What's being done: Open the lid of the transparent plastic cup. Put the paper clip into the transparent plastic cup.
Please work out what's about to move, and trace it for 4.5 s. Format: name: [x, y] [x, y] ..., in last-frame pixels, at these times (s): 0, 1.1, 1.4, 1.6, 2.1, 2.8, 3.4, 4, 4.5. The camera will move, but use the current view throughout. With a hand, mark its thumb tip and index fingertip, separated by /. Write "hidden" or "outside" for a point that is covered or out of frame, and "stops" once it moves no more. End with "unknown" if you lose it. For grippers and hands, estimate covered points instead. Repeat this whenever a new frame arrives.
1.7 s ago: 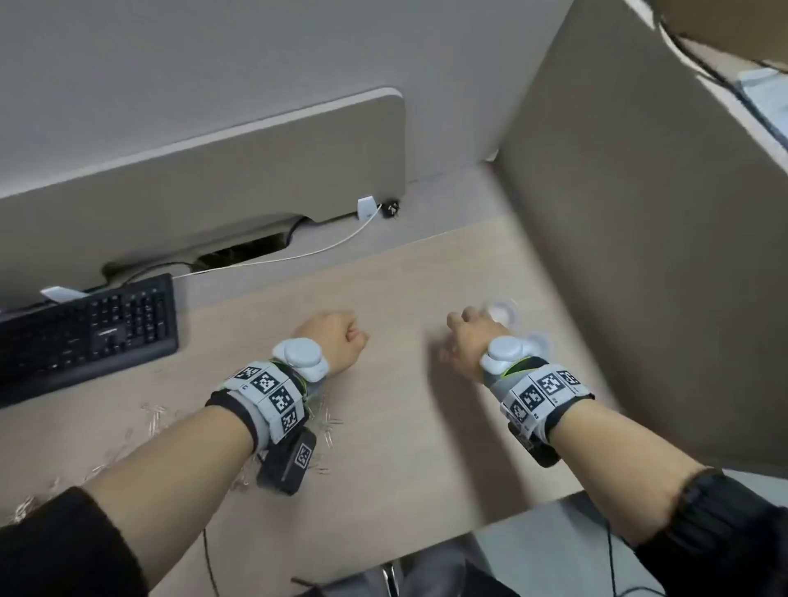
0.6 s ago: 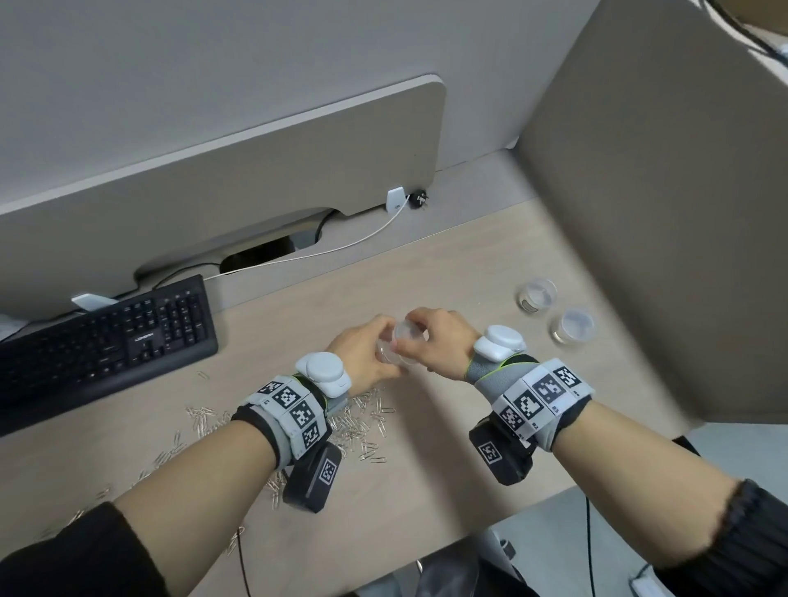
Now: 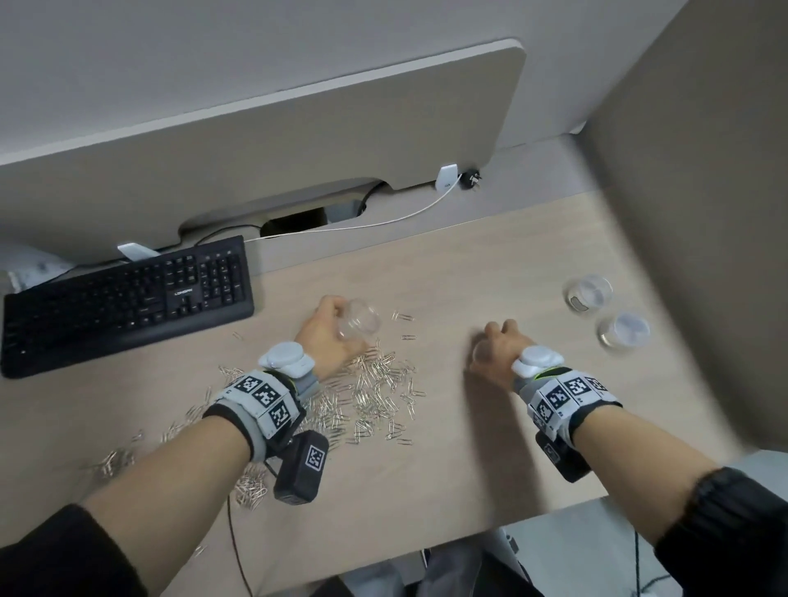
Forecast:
transparent plastic cup: [358, 321] [312, 347] [306, 358] [299, 368] [296, 378] [315, 377] [315, 374] [280, 371] [268, 382]
bunch of silver paper clips: hidden hidden hidden hidden [368, 374] [325, 361] hidden hidden hidden
left hand: [370, 345]/[351, 307] [325, 367]/[303, 336] [319, 380]/[298, 346] [312, 390]/[292, 356] [311, 402]/[291, 368] [333, 401]/[308, 366] [329, 394]/[310, 359] [295, 394]/[276, 359] [280, 401]/[262, 367]
right hand: [471, 363]/[492, 343] [396, 359]/[399, 356] [378, 379]/[411, 355] [342, 393]/[372, 353] [376, 382]/[374, 368] [326, 371]/[319, 366] [322, 356]/[311, 356] [380, 346]/[389, 334] [337, 386]/[335, 358]

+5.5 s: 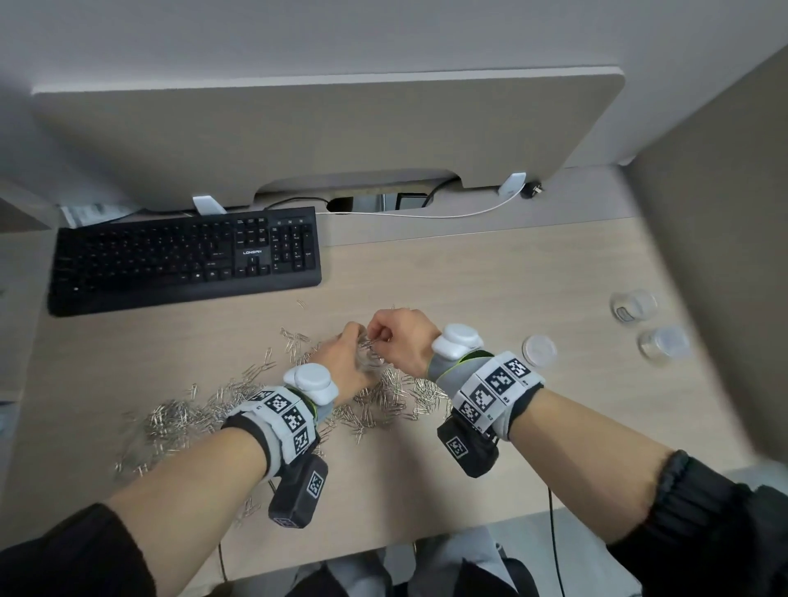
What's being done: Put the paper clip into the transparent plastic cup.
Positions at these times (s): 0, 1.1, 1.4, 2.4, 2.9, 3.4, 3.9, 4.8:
transparent plastic cup: [369, 352] [295, 356] [299, 351] [282, 353] [223, 390] [244, 396] [267, 396] [283, 405]
left hand: [380, 374]/[366, 336] [309, 374]/[282, 344] [311, 373]/[288, 343] [296, 373]/[271, 340] [241, 406]/[215, 377] [262, 410]/[230, 380] [283, 412]/[254, 386] [302, 426]/[276, 392]
right hand: [381, 344]/[369, 339] [383, 309]/[392, 305] [386, 311]/[387, 307] [283, 324]/[287, 317] [286, 327]/[289, 302] [316, 385]/[303, 367] [326, 374]/[307, 344] [363, 384]/[335, 373]

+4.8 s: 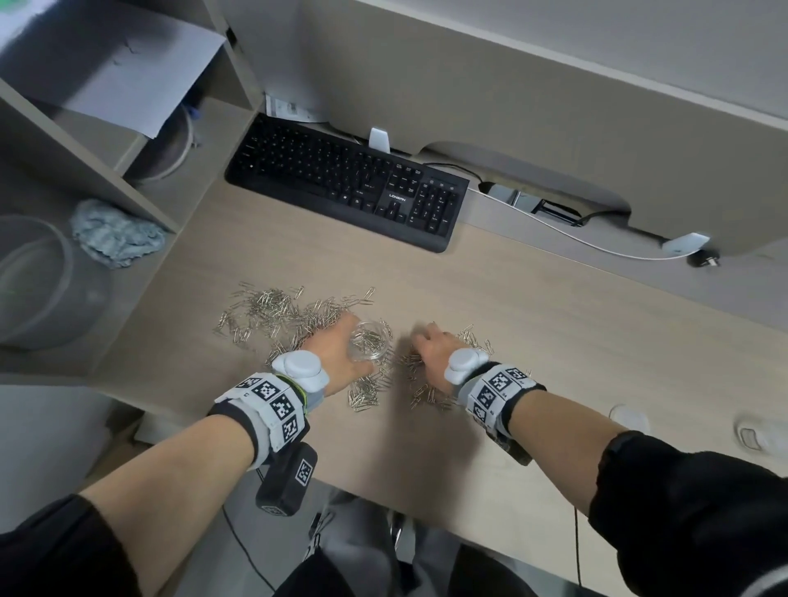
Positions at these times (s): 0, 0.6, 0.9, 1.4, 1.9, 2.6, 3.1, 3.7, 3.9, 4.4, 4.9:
transparent plastic cup: [369, 341] [416, 339] [435, 335] [447, 347] [446, 348] [397, 348] [435, 355] [440, 349] [441, 349] [428, 341] [406, 341]
bunch of silver paper clips: hidden hidden hidden hidden hidden [455, 368] [469, 343] [446, 343] hidden hidden hidden
left hand: [378, 367]/[367, 327] [416, 363]/[410, 321] [451, 359]/[436, 318] [453, 374]/[446, 325] [448, 377]/[445, 335] [394, 375]/[397, 329] [430, 379]/[435, 333] [442, 374]/[443, 336] [444, 375]/[445, 329] [427, 366]/[427, 320] [406, 365]/[405, 320]
right hand: [439, 361]/[418, 338] [457, 339]/[447, 326] [455, 331]/[441, 316] [531, 361]/[517, 353] [518, 394]/[537, 392] [462, 382]/[467, 368] [467, 356]/[468, 352] [466, 347]/[447, 336] [478, 345]/[460, 337] [542, 374]/[545, 382] [429, 357]/[459, 331]

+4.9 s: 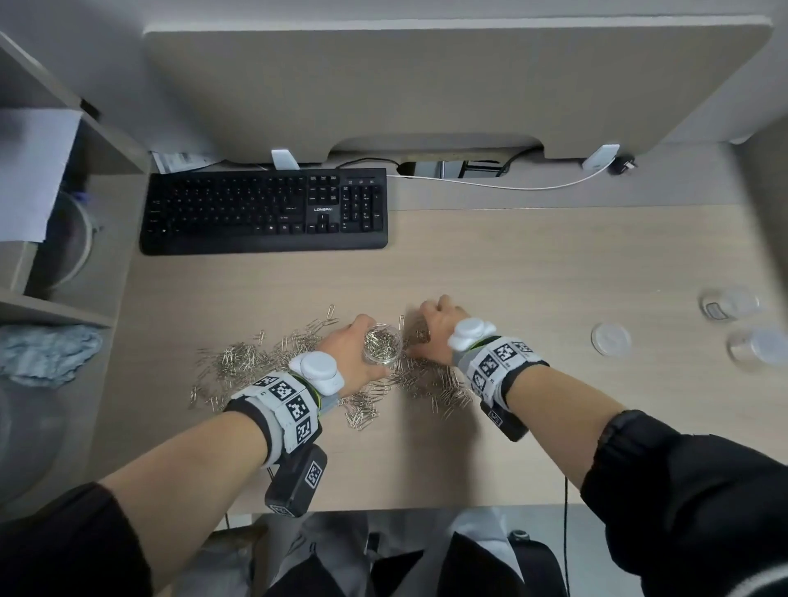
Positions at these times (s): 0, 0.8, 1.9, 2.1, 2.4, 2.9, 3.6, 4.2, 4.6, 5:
transparent plastic cup: [382, 345] [386, 350] [405, 343] [414, 349] [420, 344] [410, 346] [389, 345] [377, 354] [374, 354] [368, 353]
left hand: [390, 368]/[373, 325] [392, 375]/[379, 332] [412, 367]/[399, 321] [422, 373]/[408, 329] [432, 371]/[418, 329] [419, 371]/[402, 325] [398, 371]/[380, 328] [385, 379]/[367, 334] [381, 377]/[364, 334] [375, 375]/[358, 333]
right hand: [409, 350]/[429, 315] [433, 336]/[428, 321] [501, 345]/[491, 341] [477, 325]/[468, 327] [450, 336]/[426, 332] [523, 384]/[521, 379] [454, 352]/[468, 343] [419, 365]/[437, 373] [428, 407]/[429, 350] [434, 372]/[418, 349]

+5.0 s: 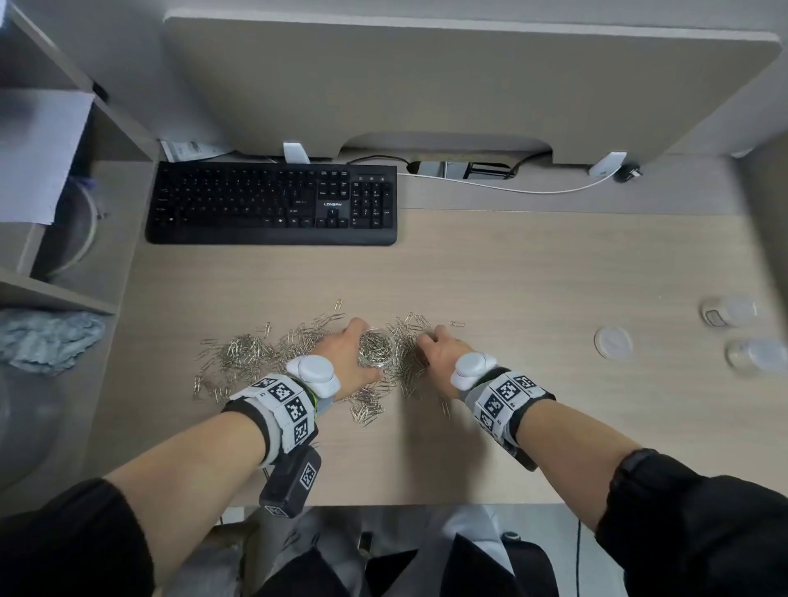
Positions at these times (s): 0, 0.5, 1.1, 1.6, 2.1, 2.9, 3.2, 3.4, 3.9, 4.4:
transparent plastic cup: [376, 348] [389, 352] [398, 346] [397, 339] [380, 341] [348, 353] [367, 350] [374, 348] [368, 346] [355, 355]
bunch of silver paper clips: [419, 351] [431, 338] [407, 336] hidden hidden hidden hidden hidden hidden hidden
bunch of silver paper clips: hidden hidden hidden hidden hidden [406, 348] [390, 331] [381, 329] hidden hidden
left hand: [382, 370]/[366, 328] [395, 374]/[381, 330] [410, 367]/[397, 331] [409, 359]/[394, 323] [386, 365]/[371, 319] [352, 377]/[338, 332] [373, 376]/[361, 333] [386, 370]/[367, 334] [379, 370]/[361, 325] [362, 377]/[342, 334]
right hand: [439, 370]/[424, 347] [444, 342]/[437, 340] [412, 340]/[403, 334] [427, 328]/[400, 328] [479, 333]/[491, 334] [414, 351]/[411, 347] [400, 332]/[394, 325] [386, 327]/[376, 323] [396, 317]/[381, 316] [428, 360]/[438, 373]

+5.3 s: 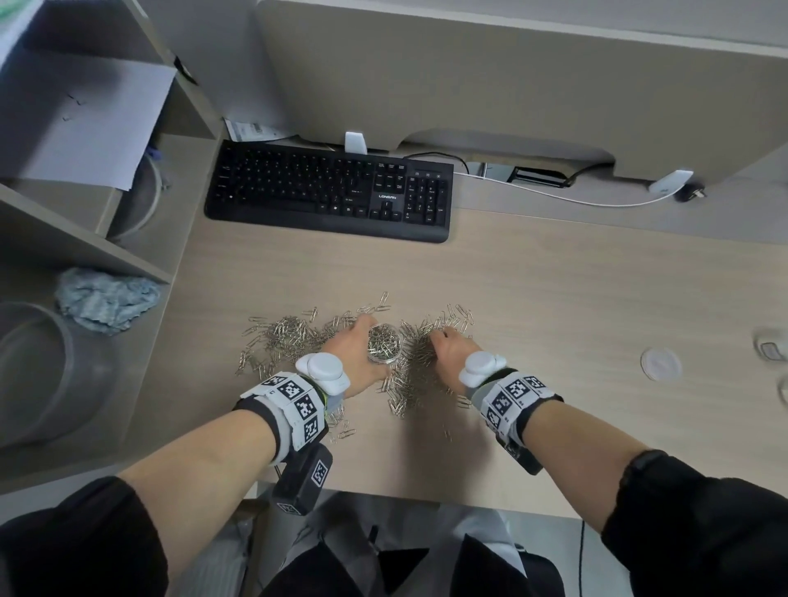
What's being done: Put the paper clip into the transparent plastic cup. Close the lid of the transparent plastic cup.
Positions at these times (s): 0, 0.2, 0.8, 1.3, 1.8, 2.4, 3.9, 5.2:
transparent plastic cup: [384, 343] [388, 344] [416, 334] [404, 337] [367, 348] [383, 346] [504, 313] [464, 294]
round translucent cup lid: [661, 364] [661, 364] [661, 364] [661, 364] [661, 364] [661, 364] hidden [482, 287]
bunch of silver paper clips: [427, 345] [442, 342] [420, 326] hidden hidden hidden hidden hidden
bunch of silver paper clips: hidden hidden hidden hidden [403, 346] [428, 321] hidden hidden
left hand: [391, 367]/[374, 324] [394, 365]/[379, 322] [427, 359]/[413, 321] [410, 360]/[397, 316] [376, 373]/[361, 326] [390, 369]/[379, 321] [513, 339]/[500, 298] [483, 323]/[475, 282]
right hand: [446, 361]/[438, 343] [449, 347]/[442, 343] [424, 327]/[419, 323] [446, 304]/[436, 302] [398, 366]/[419, 321] [433, 331]/[426, 323] [630, 349]/[649, 345] [476, 309]/[474, 271]

